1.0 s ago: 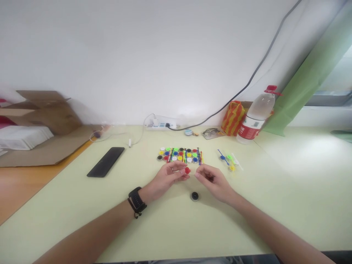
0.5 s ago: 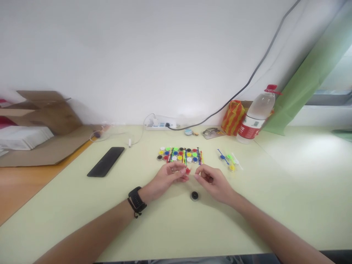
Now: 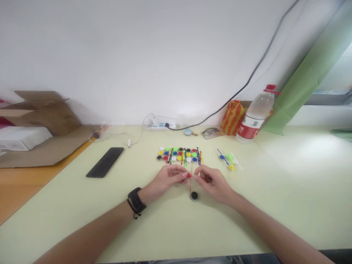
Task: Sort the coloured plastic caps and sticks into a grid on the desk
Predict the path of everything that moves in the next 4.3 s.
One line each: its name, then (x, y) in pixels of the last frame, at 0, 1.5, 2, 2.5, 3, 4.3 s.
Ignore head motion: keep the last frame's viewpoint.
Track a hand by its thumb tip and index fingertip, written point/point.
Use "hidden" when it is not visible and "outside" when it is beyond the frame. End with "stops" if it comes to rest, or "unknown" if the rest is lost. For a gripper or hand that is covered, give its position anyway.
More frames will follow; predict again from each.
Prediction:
red plastic cap: (189, 175) hidden hidden (213, 157) stops
red plastic stick: (191, 178) (210, 154) (211, 155) stops
black plastic cap: (194, 195) (193, 191) (185, 173) (185, 172) stops
black plastic stick: hidden hidden (203, 163) (189, 170) (181, 175) (186, 175)
left hand: (188, 175)/(189, 174) (195, 199)/(197, 191) (189, 180)/(188, 172) (188, 180)/(188, 170) (188, 177)/(190, 170) (185, 176)/(184, 169)
right hand: (196, 177)/(197, 179) (213, 158)/(216, 160) (206, 163)/(202, 162) (197, 173)/(192, 175) (193, 174)/(185, 172) (196, 169)/(192, 163)

